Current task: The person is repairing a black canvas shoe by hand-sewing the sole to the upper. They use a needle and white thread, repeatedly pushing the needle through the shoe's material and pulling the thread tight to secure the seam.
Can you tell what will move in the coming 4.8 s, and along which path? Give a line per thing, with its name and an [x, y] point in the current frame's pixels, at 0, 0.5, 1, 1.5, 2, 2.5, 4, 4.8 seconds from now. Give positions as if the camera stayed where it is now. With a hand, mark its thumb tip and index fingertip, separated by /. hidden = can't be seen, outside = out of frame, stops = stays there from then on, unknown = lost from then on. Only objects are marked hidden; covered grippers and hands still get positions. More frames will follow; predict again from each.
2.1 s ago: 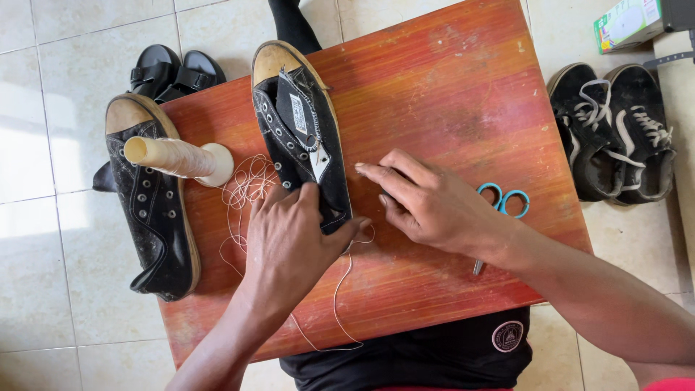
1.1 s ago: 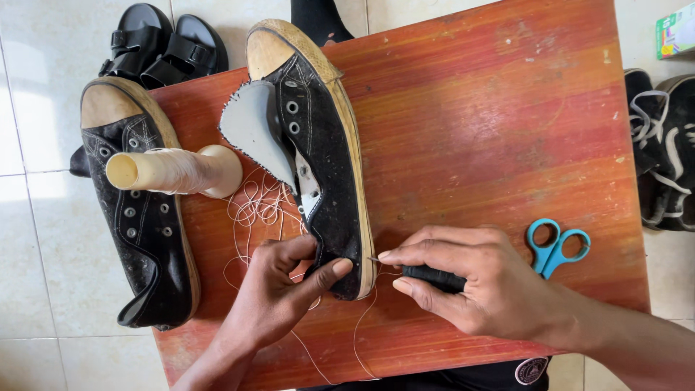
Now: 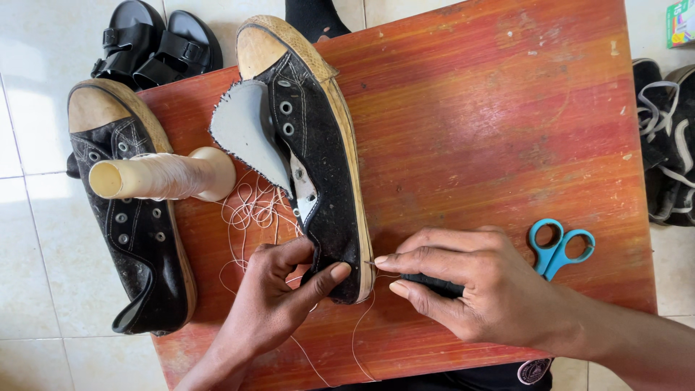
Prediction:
black canvas sneaker with tan toe cap: [315, 163] [315, 163] [316, 163] [326, 161] [340, 156] [341, 156] [328, 166] [327, 164]
black-handled sewing awl: [429, 282] [430, 282] [432, 282] [442, 269] [434, 252] [425, 251] [440, 234] [436, 246]
long white thread: [256, 209] [256, 209] [256, 209] [256, 209] [256, 209] [256, 209] [235, 218] [234, 229]
left hand: [346, 265]/[307, 289] [346, 266]/[315, 290] [347, 264]/[308, 290] [364, 257]/[333, 286] [382, 264]/[351, 292] [386, 263]/[352, 292] [326, 216]/[326, 220] [375, 288]/[370, 281]
right hand: [393, 288]/[378, 265] [393, 287]/[378, 264] [396, 286]/[379, 265] [410, 260]/[394, 256] [417, 247]/[418, 250] [409, 247]/[408, 247] [435, 229]/[428, 228] [401, 237]/[401, 239]

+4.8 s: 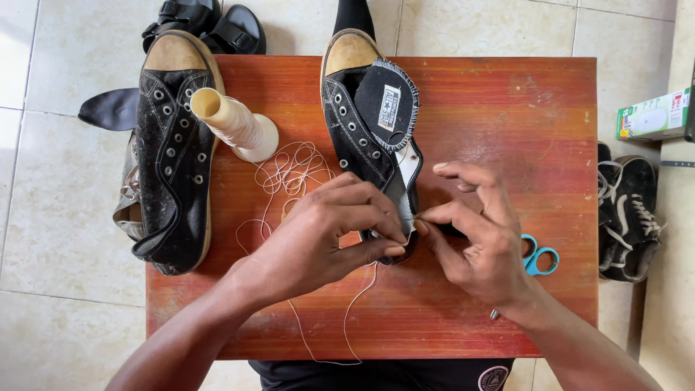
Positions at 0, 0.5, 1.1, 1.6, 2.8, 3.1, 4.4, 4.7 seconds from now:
black-handled sewing awl: [450, 229] [456, 225] [443, 228] [441, 227] [463, 226] [490, 220] [453, 227] [497, 195]
long white thread: [293, 176] [291, 177] [292, 175] [290, 177] [424, 221] [431, 221] [436, 198] [447, 185]
left hand: [403, 247]/[399, 242] [404, 220]/[404, 215] [390, 228]/[403, 223] [376, 227]/[389, 215] [375, 227]/[400, 210] [378, 227]/[400, 210] [377, 228]/[402, 215] [386, 229]/[394, 222]
right hand: [421, 218]/[422, 220] [432, 229]/[429, 202] [438, 226]/[435, 220] [439, 224]/[434, 221] [436, 219]/[463, 215] [443, 227]/[466, 217] [455, 222]/[449, 217] [485, 175]/[501, 180]

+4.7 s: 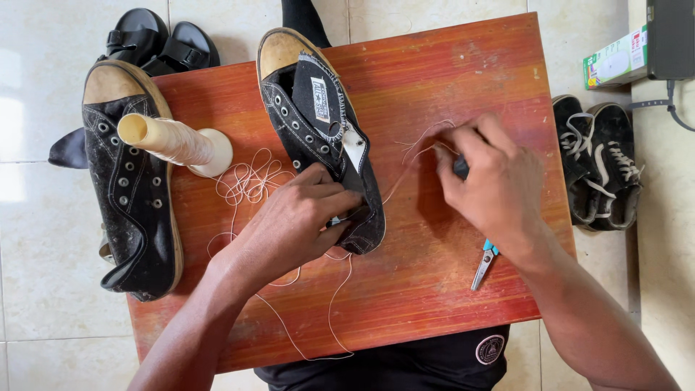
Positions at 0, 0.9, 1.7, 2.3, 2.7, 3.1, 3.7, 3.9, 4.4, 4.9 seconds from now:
black-handled sewing awl: [459, 167] [436, 190] [477, 151] [420, 212] [443, 176] [419, 212] [443, 183] [425, 208] [451, 171] [422, 203]
long white thread: [410, 165] [402, 184] [421, 166] [437, 142] [417, 165] [442, 142] [434, 135] [443, 140] [428, 144] [444, 140]
right hand: [444, 149]/[461, 151] [418, 183]/[423, 182] [464, 140]/[476, 134] [413, 205]/[407, 197] [424, 173]/[427, 174] [413, 206]/[405, 195] [425, 167]/[419, 140] [409, 204]/[404, 195] [435, 148]/[449, 146] [415, 199]/[410, 193]

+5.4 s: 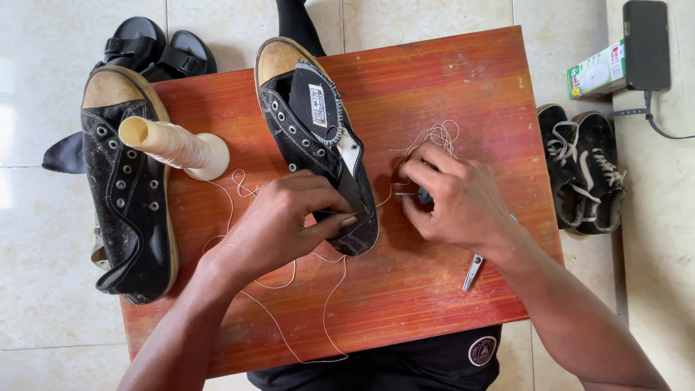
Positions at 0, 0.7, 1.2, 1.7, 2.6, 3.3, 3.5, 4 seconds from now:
black canvas sneaker with tan toe cap: [318, 146] [317, 153] [317, 153] [306, 163] [324, 150] [314, 148] stops
black-handled sewing awl: [422, 195] [415, 211] [409, 225] [407, 223] [423, 196] [415, 229] stops
left hand: [351, 221]/[348, 220] [332, 199]/[287, 230] [312, 190]/[294, 203] [288, 188]/[260, 202] [350, 203]/[333, 208] [351, 240]/[339, 232] stops
right hand: [409, 190]/[413, 183] [397, 215]/[387, 197] [374, 228]/[360, 182] [365, 241]/[366, 200] [401, 189]/[386, 164] [384, 232]/[374, 214] stops

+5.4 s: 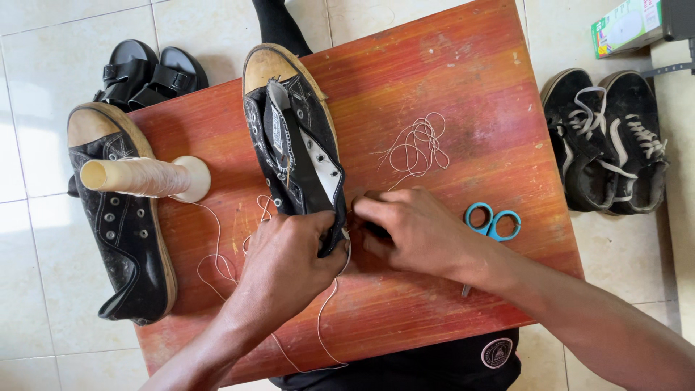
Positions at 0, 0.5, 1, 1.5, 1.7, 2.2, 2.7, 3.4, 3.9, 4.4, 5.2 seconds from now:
black canvas sneaker with tan toe cap: [296, 152] [286, 171] [299, 164] [276, 178] [276, 178] [302, 162] [308, 161] [305, 163] stops
black-handled sewing awl: [376, 230] [372, 229] [379, 228] [379, 228] [380, 227] [380, 231] [380, 232] [396, 217] [425, 192] [404, 204] [412, 212]
long white thread: [418, 147] [418, 147] [421, 145] [322, 257] [319, 257] [355, 226] [360, 223] [378, 219] [389, 200] [380, 208] [375, 211]
left hand: [343, 243]/[327, 249] [298, 224]/[294, 241] [298, 229]/[309, 238] [282, 284]/[286, 281] [280, 296]/[284, 293] [322, 232]/[330, 230] [321, 238]/[325, 223] [315, 242]/[337, 211] [323, 239]/[332, 218] [325, 228]/[323, 225] [334, 224]/[291, 235]
right hand: [366, 235]/[373, 225] [359, 243]/[357, 226] [366, 237]/[370, 226] [372, 229]/[371, 223] [369, 231]/[373, 226] [377, 228]/[373, 227] [376, 223]/[371, 229] [362, 223]/[395, 210] [403, 200]/[424, 189] [384, 202]/[384, 197] [374, 211]/[384, 219]

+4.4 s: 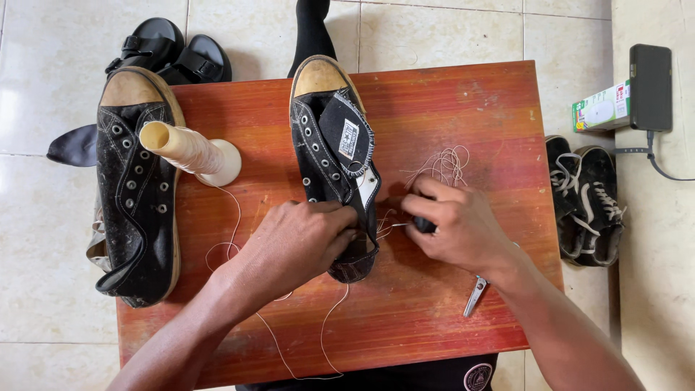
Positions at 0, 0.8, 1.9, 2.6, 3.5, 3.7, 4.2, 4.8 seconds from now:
black-handled sewing awl: [422, 224] [438, 231] [436, 233] [449, 225] [442, 232] [443, 232] [435, 236] [433, 237]
long white thread: [391, 226] [389, 227] [386, 231] [342, 183] [386, 220] [388, 216] [395, 227] [391, 222]
left hand: [349, 234]/[344, 232] [355, 232]/[314, 236] [354, 232]/[337, 225] [275, 156]/[277, 160] [367, 223]/[382, 177] [384, 220]/[374, 225] [385, 231]/[384, 237] [377, 229]/[376, 231]
right hand: [403, 219]/[406, 214] [404, 224]/[408, 234] [400, 243]/[413, 247] [414, 223]/[418, 236] [406, 233]/[418, 241] [406, 236]/[416, 243] [397, 238]/[406, 242] [397, 239]/[407, 244]

